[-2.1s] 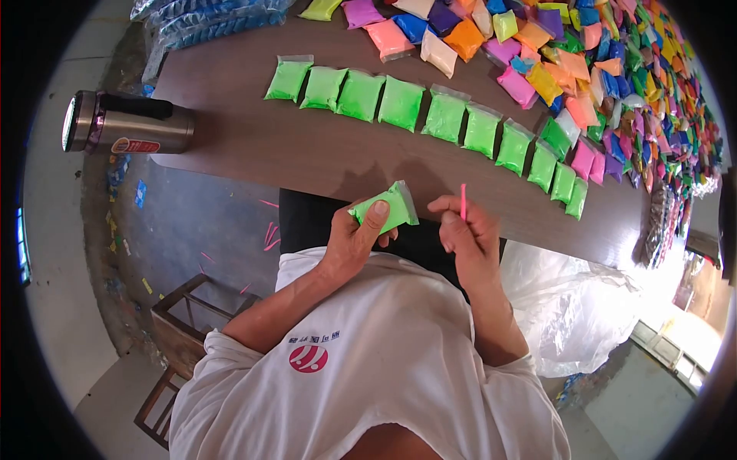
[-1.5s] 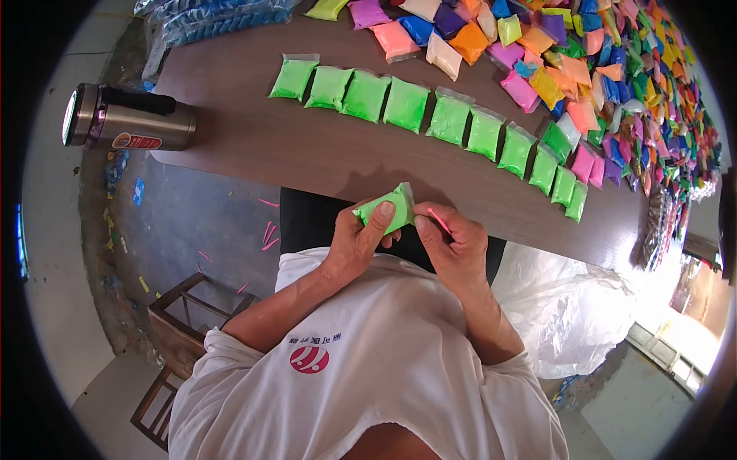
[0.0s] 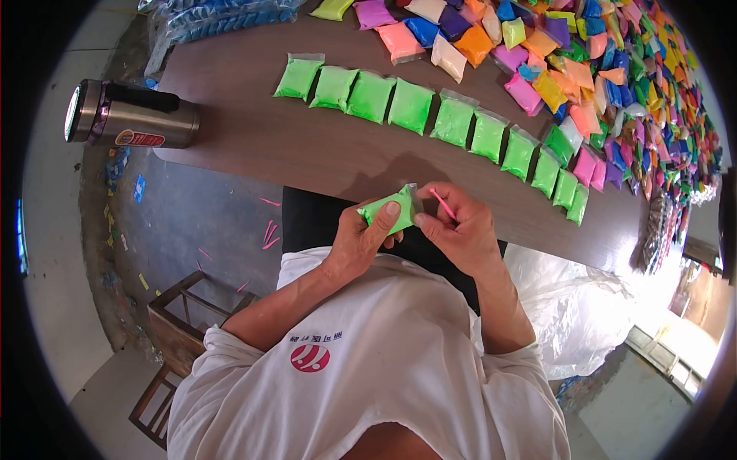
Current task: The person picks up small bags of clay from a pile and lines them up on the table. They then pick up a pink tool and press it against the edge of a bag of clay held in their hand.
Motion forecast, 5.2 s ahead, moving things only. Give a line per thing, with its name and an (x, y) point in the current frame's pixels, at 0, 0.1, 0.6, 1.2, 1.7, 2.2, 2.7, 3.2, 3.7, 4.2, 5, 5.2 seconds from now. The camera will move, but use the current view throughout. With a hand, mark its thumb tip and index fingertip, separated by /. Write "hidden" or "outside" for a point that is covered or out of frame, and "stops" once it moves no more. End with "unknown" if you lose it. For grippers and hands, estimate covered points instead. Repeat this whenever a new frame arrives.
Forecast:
pink plastic sculpting tool: (447, 208) (447, 208) (446, 208) (438, 224) (429, 232) (444, 228) (504, 205) (465, 234) (451, 232) (474, 215) (456, 188) (456, 188)
small bag of green clay: (390, 210) (390, 210) (391, 211) (390, 213) (393, 215) (404, 214) (402, 214) (402, 213) (401, 215) (405, 215) (414, 222) (432, 227)
left hand: (394, 204)/(404, 220) (394, 203)/(404, 219) (392, 204)/(405, 220) (394, 205)/(403, 221) (396, 208)/(404, 225) (403, 204)/(416, 226) (397, 204)/(410, 228) (399, 205)/(411, 227) (401, 206)/(411, 226) (402, 207)/(413, 228) (411, 216)/(421, 232) (432, 227)/(439, 234)
right hand: (421, 219)/(425, 197) (420, 218)/(424, 198) (419, 216)/(426, 215) (420, 234)/(423, 219) (421, 232)/(431, 225) (431, 233)/(444, 232) (477, 207)/(475, 218) (437, 238)/(441, 225) (430, 238)/(437, 227) (452, 223)/(462, 228) (429, 241)/(441, 234) (437, 243)/(439, 238)

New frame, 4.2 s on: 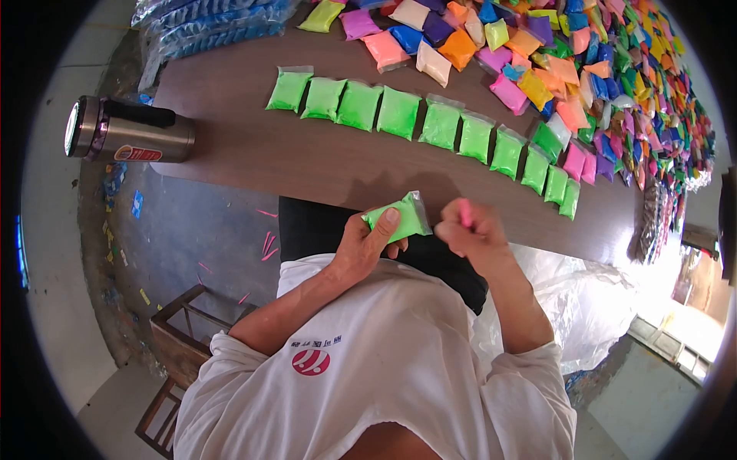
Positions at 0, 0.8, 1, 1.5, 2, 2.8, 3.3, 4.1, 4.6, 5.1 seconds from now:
pink plastic sculpting tool: (465, 215) (446, 190) stops
small bag of green clay: (397, 219) (405, 224) (422, 228) (564, 233) (585, 212) stops
small bag of green clay: (569, 199) (569, 199) (569, 199) (569, 199) (569, 199) (578, 210) (440, 237) (416, 231) (389, 256) (385, 256)
left hand: (393, 210)/(406, 231) (402, 219)/(414, 235) (423, 229)/(431, 236) (502, 282)/(485, 285) (462, 218)/(441, 242) (450, 234)/(438, 251) (429, 243)/(425, 254) (418, 243)/(418, 254) (399, 263)/(397, 267) (394, 266)/(394, 268)
right hand: (443, 224)/(453, 229) (422, 242)/(433, 235) (429, 244)/(431, 239) (566, 238)/(563, 232) (594, 207)/(597, 207) (579, 210)/(587, 200) (446, 239)/(451, 226) (428, 234)/(424, 229) (426, 254)/(424, 215) (419, 257)/(406, 230)

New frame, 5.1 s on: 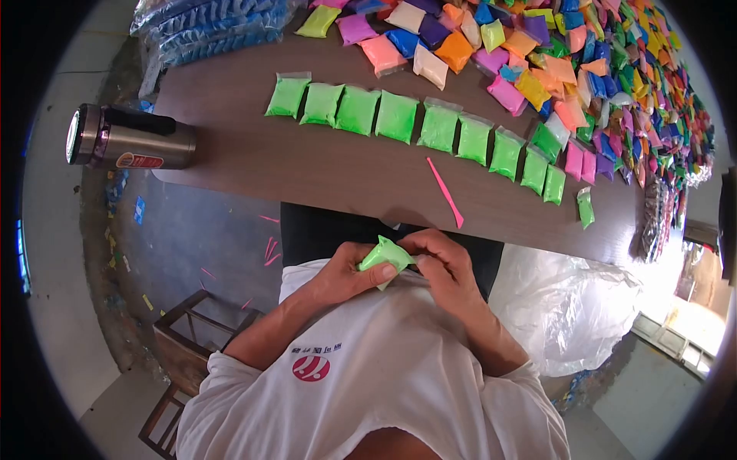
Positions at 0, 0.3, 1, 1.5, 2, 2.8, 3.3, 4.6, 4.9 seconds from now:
pink plastic sculpting tool: (446, 192) (446, 192) (446, 192) (446, 192) (440, 192) (469, 197) (471, 202) (468, 217) (449, 212)
small bag of green clay: (386, 260) (392, 262) (393, 250) (405, 243) (400, 228) stops
left hand: (395, 270)/(394, 272) (400, 273)/(394, 278) (397, 263)/(396, 267) (404, 250)/(405, 258) (397, 233)/(399, 249) (397, 226)/(401, 243) stops
right hand: (419, 261)/(406, 233) (424, 246)/(401, 227) (407, 246)/(401, 245) (428, 241)/(429, 229) (449, 210)/(457, 208) (457, 207)/(458, 202) (451, 209)/(458, 205) (452, 223)/(448, 216) (434, 228)/(434, 230)

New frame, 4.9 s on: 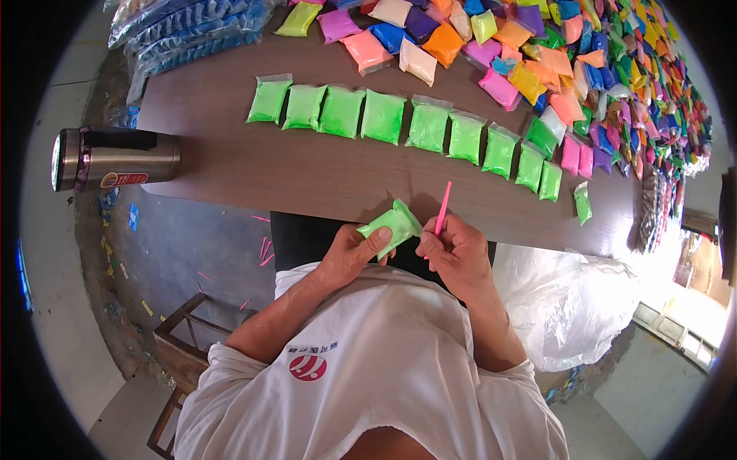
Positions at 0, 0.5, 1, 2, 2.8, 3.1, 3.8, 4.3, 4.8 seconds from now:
pink plastic sculpting tool: (441, 215) (444, 215) (476, 210) (462, 205) (455, 207) (455, 207) (467, 213) (430, 237) (432, 237)
left hand: (387, 232)/(394, 249) (396, 240)/(394, 252) (393, 236)/(396, 250) (393, 237)/(396, 250) (392, 237)/(396, 249) (392, 237)/(398, 247) (391, 230)/(395, 252) (390, 233)/(394, 258) (393, 239)/(395, 264)
right hand: (425, 233)/(426, 234) (431, 236)/(434, 237) (456, 212)/(446, 210) (438, 208)/(437, 209) (431, 211)/(431, 211) (430, 211)/(431, 211) (447, 224)/(437, 217) (418, 240)/(410, 241) (420, 244)/(421, 250)

